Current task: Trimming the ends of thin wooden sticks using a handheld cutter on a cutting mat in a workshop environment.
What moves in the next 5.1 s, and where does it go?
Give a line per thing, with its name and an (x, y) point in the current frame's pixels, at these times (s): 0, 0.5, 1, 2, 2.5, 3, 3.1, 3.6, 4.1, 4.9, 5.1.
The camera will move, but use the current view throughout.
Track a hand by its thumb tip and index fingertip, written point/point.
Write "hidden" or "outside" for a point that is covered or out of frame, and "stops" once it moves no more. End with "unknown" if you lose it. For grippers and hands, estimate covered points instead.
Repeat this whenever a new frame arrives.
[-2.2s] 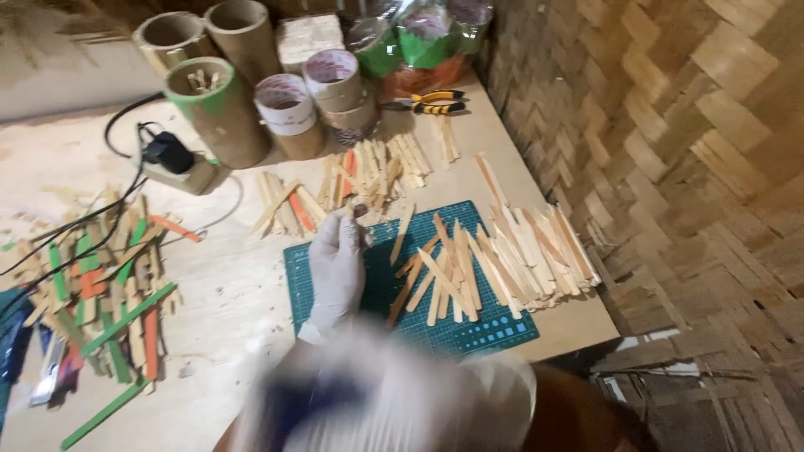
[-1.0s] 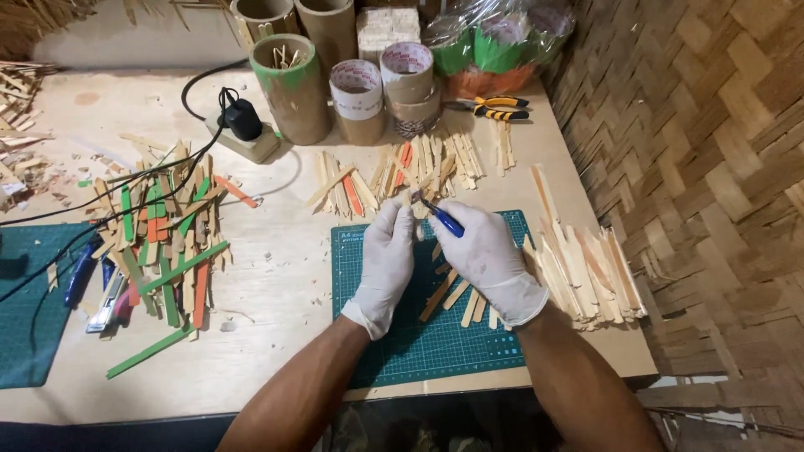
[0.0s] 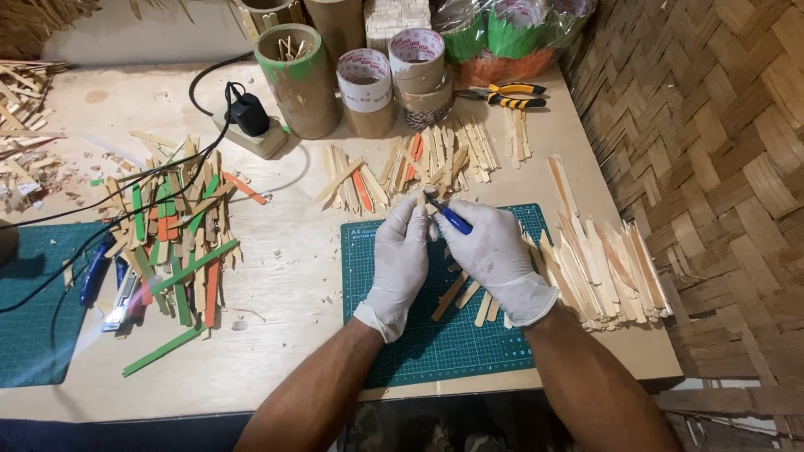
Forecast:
blue-handled cutter: (451, 216) (452, 217) (449, 219) (437, 212) (445, 214) (445, 219) (444, 217) (446, 216) (454, 213) (475, 206) (474, 208)
left hand: (425, 204)/(432, 187) (421, 207)/(429, 192) (419, 206)/(423, 190) (415, 205)/(424, 188) (418, 206)/(423, 189) (419, 210)/(426, 193) (418, 210)/(426, 193) (418, 210)/(427, 195) (415, 205)/(432, 203) (420, 201)/(434, 217) (424, 205)/(436, 220)
right hand: (439, 214)/(442, 209) (437, 214)/(447, 218) (436, 228)/(447, 218) (438, 217)/(438, 208) (436, 225)/(446, 214) (439, 222)/(455, 226) (441, 219)/(455, 226) (440, 213)/(455, 223) (444, 209)/(450, 204) (447, 195)/(454, 212) (435, 204)/(438, 199)

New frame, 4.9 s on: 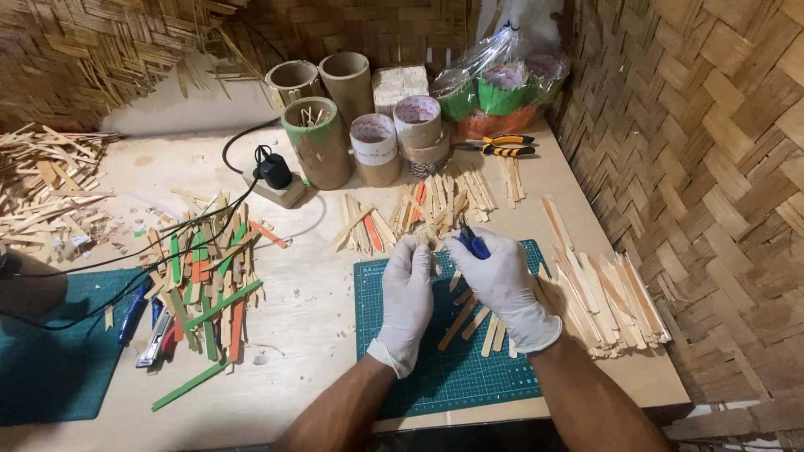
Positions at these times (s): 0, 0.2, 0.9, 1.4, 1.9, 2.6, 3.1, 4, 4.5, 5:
blue-handled cutter: (472, 242) (472, 244) (476, 241) (508, 222) (513, 224) (502, 226) (501, 225) (494, 229) (487, 242) (481, 234)
thin pale wooden stick: (425, 237) (429, 239) (446, 246) (454, 242) (442, 238) (438, 239) (442, 244) (426, 238) (413, 239) (411, 239)
left hand: (423, 240)/(436, 254) (427, 243)/(438, 257) (445, 253)/(450, 265) (457, 258)/(436, 234) (437, 245)/(439, 238) (434, 240)/(429, 226) (443, 248)/(434, 234) (417, 224)/(435, 239) (406, 231)/(419, 234) (399, 231)/(410, 233)
right hand: (447, 234)/(454, 248) (437, 242)/(439, 237) (445, 244)/(449, 245) (470, 223)/(474, 228) (478, 218)/(482, 226) (472, 222)/(474, 229) (472, 220)/(473, 224) (462, 228)/(466, 231) (446, 235)/(455, 222) (436, 245)/(447, 244)

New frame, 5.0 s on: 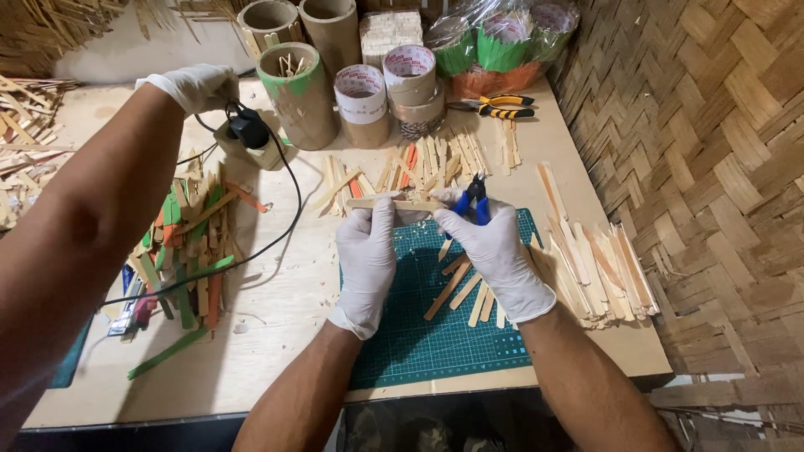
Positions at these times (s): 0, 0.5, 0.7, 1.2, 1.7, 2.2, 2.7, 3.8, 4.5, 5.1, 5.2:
blue-handled cutter: (474, 201) (478, 197) (475, 199) (452, 217) (442, 229) (442, 231) (443, 234) (442, 230) (436, 231) (473, 201) (471, 203)
thin pale wooden stick: (398, 205) (403, 200) (401, 201) (372, 198) (369, 197) (370, 196) (373, 196) (376, 197) (373, 199) (385, 202) (387, 204)
left hand: (386, 195)/(398, 198) (408, 198)/(419, 194) (428, 206)/(428, 207) (391, 187)/(394, 202) (389, 192)/(390, 206) (391, 193)/(391, 208) (392, 199)/(391, 214) (399, 192)/(397, 209) (400, 192)/(397, 209) (408, 196)/(406, 211) (408, 199)/(406, 212)
right hand: (425, 211)/(437, 211) (438, 201)/(442, 207) (436, 202)/(442, 210) (431, 210)/(435, 205) (432, 229)/(428, 213) (432, 232)/(426, 213) (432, 235)/(429, 217) (417, 235)/(447, 239) (433, 234)/(445, 240) (443, 204)/(448, 219) (438, 207)/(437, 214)

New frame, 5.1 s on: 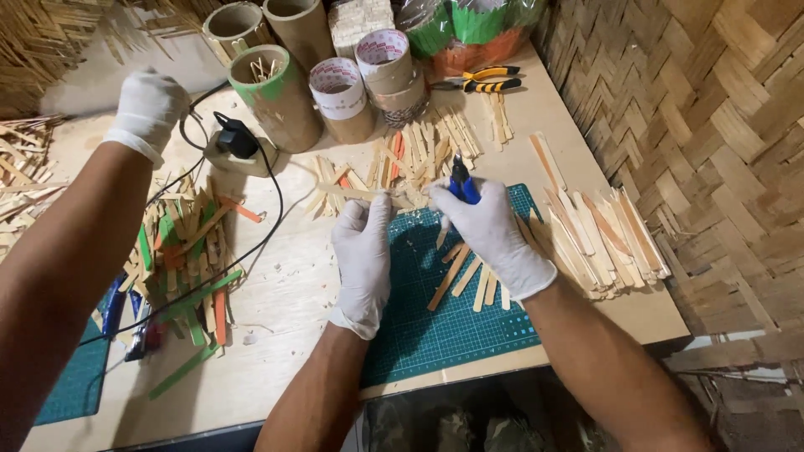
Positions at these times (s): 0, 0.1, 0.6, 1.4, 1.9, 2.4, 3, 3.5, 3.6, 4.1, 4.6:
blue-handled cutter: (461, 183) (459, 185) (454, 189) (457, 188) (482, 176) (475, 176) (485, 166) (482, 167) (485, 164) (434, 214) (434, 218)
thin pale wooden stick: (371, 196) (373, 198) (374, 199) (378, 204) (430, 186) (432, 204) (435, 202) (436, 201) (431, 194) (405, 178) (407, 178)
left hand: (392, 186)/(392, 202) (393, 189)/(393, 203) (394, 190)/(396, 201) (405, 192)/(409, 205) (416, 208)/(414, 198) (415, 213)/(428, 206) (415, 216)/(424, 216) (418, 215)/(424, 221) (411, 210)/(418, 216) (389, 197)/(397, 204) (399, 197)/(405, 206)
right hand: (431, 190)/(438, 204) (426, 194)/(426, 201) (414, 199)/(419, 201) (416, 196)/(424, 202) (446, 181)/(456, 185) (441, 194)/(453, 199) (452, 191)/(461, 193) (449, 190)/(457, 192) (447, 182)/(454, 186) (422, 210)/(427, 210) (426, 220)/(428, 217)

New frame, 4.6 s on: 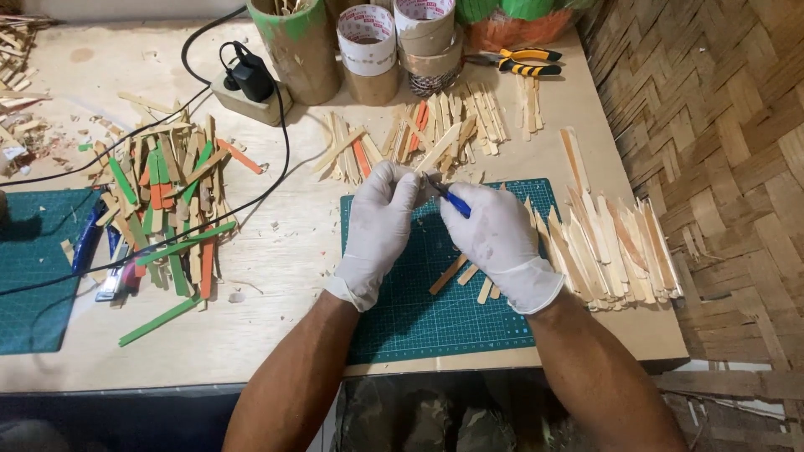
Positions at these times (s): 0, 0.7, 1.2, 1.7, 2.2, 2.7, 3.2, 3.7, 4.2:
thin pale wooden stick: (435, 152) (443, 152) (443, 155) (442, 157) (444, 155) (445, 150) (443, 167) (444, 178) (442, 175)
left hand: (422, 171)/(427, 182) (425, 173)/(430, 182) (423, 175)/(430, 183) (421, 175)/(429, 184) (424, 175)/(431, 185) (427, 176)/(434, 183) (429, 188)/(431, 190) stops
right hand: (444, 201)/(446, 198) (444, 202)/(449, 205) (447, 202)/(450, 203) (440, 199)/(452, 210) (442, 197)/(460, 213) (441, 196)/(458, 207) stops

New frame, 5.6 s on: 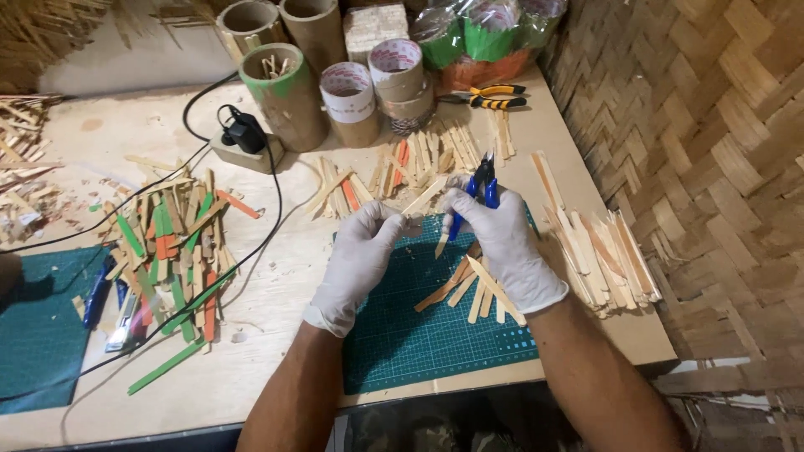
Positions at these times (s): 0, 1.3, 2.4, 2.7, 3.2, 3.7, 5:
blue-handled cutter: (481, 186) (465, 199) (450, 206) (450, 216) (448, 226) (457, 222) (444, 218)
thin pale wooden stick: (425, 198) (420, 229) (395, 205) (423, 223) (424, 237) (422, 228) (405, 195)
left hand: (410, 221)/(417, 223) (427, 229)/(424, 224) (387, 200)/(364, 181) (403, 233)/(409, 207) (415, 241)/(416, 233) (415, 238)/(413, 233) (397, 208)/(399, 192)
right hand: (444, 190)/(448, 190) (426, 211)/(435, 207) (424, 223)/(438, 235) (431, 220)/(448, 238) (434, 232)/(439, 230) (423, 227)/(427, 217) (428, 222)/(430, 218)

